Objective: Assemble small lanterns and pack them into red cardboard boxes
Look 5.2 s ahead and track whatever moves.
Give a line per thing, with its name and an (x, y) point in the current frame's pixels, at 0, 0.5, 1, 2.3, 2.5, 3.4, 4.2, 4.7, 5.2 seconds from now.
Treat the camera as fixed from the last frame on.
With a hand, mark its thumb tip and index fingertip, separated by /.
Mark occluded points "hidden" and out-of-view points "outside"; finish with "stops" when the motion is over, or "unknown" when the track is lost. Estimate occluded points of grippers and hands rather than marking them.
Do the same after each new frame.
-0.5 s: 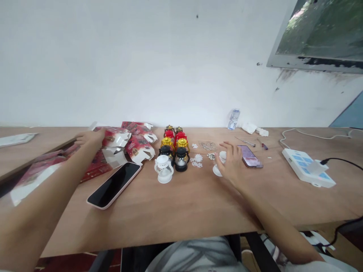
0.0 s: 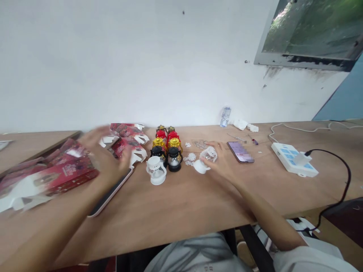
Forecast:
white mini lantern: (205, 159) (190, 176) (186, 171) (187, 174) (187, 176) (176, 185) (180, 182) (177, 183) (176, 181)
silver button battery: hidden hidden hidden hidden hidden hidden (200, 154) (193, 165) (183, 180)
left hand: (131, 148)/(111, 132) (186, 189)/(186, 169) (184, 182)/(182, 169) (190, 184)/(185, 172) (186, 187)/(185, 173) (188, 188)/(182, 173) (184, 189)/(187, 170) (184, 189)/(186, 174) (184, 186)/(185, 174)
right hand: (203, 158)/(206, 146) (186, 189)/(190, 173) (200, 174)/(198, 174) (213, 143)/(212, 148) unknown

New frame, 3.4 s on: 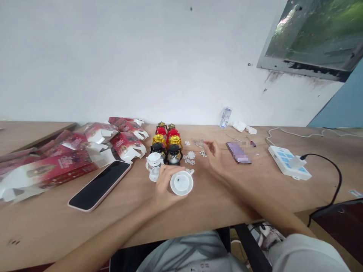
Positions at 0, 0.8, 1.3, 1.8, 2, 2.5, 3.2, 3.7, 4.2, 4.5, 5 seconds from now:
silver button battery: hidden (200, 153) (193, 163) (184, 178) (183, 178) (182, 177) (183, 175) hidden hidden hidden hidden
silver button battery: hidden hidden hidden hidden hidden hidden hidden hidden (192, 161) (182, 175) (181, 174)
left hand: (188, 186)/(183, 171) (183, 187)/(187, 168) (183, 187)/(186, 172) (184, 184)/(185, 172) (183, 183)/(185, 172) (182, 182)/(183, 169) (182, 180)/(182, 170) (181, 182)/(183, 170) (175, 183)/(183, 170) (177, 181)/(183, 169) (179, 179)/(181, 171)
right hand: (205, 145)/(204, 144) (202, 156)/(201, 159) (191, 140)/(191, 139) (188, 181)/(184, 179) (185, 182)/(183, 178) (186, 180)/(183, 179) (187, 181)/(182, 177) (196, 158)/(196, 162) (194, 165)/(190, 163) (186, 182)/(182, 176) (185, 178)/(180, 176)

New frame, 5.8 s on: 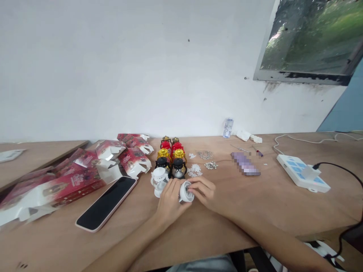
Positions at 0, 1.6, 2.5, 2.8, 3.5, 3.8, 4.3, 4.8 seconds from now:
white mini lantern: (184, 191) (180, 179) (183, 182) (183, 182) (183, 181) (182, 178) (187, 180) (196, 201)
left hand: (186, 195)/(188, 185) (196, 183)/(197, 184) (197, 202)/(210, 200) (177, 216)/(180, 207) (168, 190)/(159, 165) (171, 184)/(159, 164) (173, 200)/(172, 187) (193, 201)/(198, 187)
right hand: (191, 190)/(188, 190) (191, 184)/(194, 188) (214, 154)/(214, 154) (213, 156)/(211, 156) (177, 195)/(188, 161) (176, 190)/(182, 162) (184, 186)/(184, 174) (206, 165)/(199, 172)

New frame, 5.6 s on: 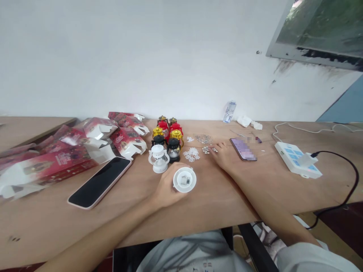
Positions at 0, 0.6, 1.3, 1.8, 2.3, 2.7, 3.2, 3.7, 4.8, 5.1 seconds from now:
left hand: (187, 185)/(191, 172) (191, 180)/(189, 169) (191, 180)/(190, 169) (190, 179)/(188, 168) (189, 178)/(188, 168) (187, 179)/(188, 168) stops
right hand: (209, 148)/(208, 150) (193, 177)/(190, 177) (194, 179)/(190, 182) (193, 178)/(185, 179) (194, 177)/(186, 178) (209, 151)/(207, 147) (210, 153)/(207, 152) stops

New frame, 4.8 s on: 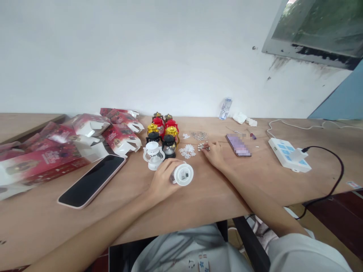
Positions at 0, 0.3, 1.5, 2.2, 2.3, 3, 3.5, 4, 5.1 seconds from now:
silver button battery: hidden hidden (201, 148) (182, 173) (182, 173) (181, 172) (181, 172) (182, 173) (183, 176)
right hand: (203, 149)/(203, 148) (204, 149)/(201, 147) (201, 148)/(200, 146) (184, 174)/(183, 174) (184, 174)/(183, 175) (183, 175)/(182, 173) (185, 173)/(182, 172) (186, 174)/(184, 172) (184, 178)/(185, 166)

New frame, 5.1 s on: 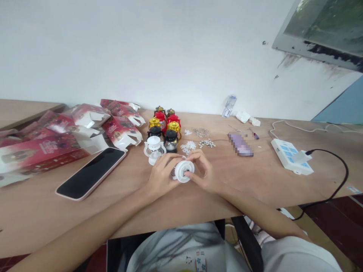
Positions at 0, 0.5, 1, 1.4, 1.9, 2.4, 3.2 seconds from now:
small white battery cover: hidden hidden (194, 150) (200, 149) (187, 163) (192, 165) (188, 167)
left hand: (186, 172)/(185, 162) (185, 174)/(186, 162) (185, 174)/(186, 162) (179, 177)/(182, 163) (183, 175)/(183, 159) (182, 175)/(183, 160) (184, 182)/(188, 165)
right hand: (186, 175)/(187, 163) (200, 147)/(198, 145) (195, 150)/(195, 152) (203, 157)/(203, 153) (193, 175)/(194, 179) (194, 171)/(191, 167) (191, 167)/(190, 170)

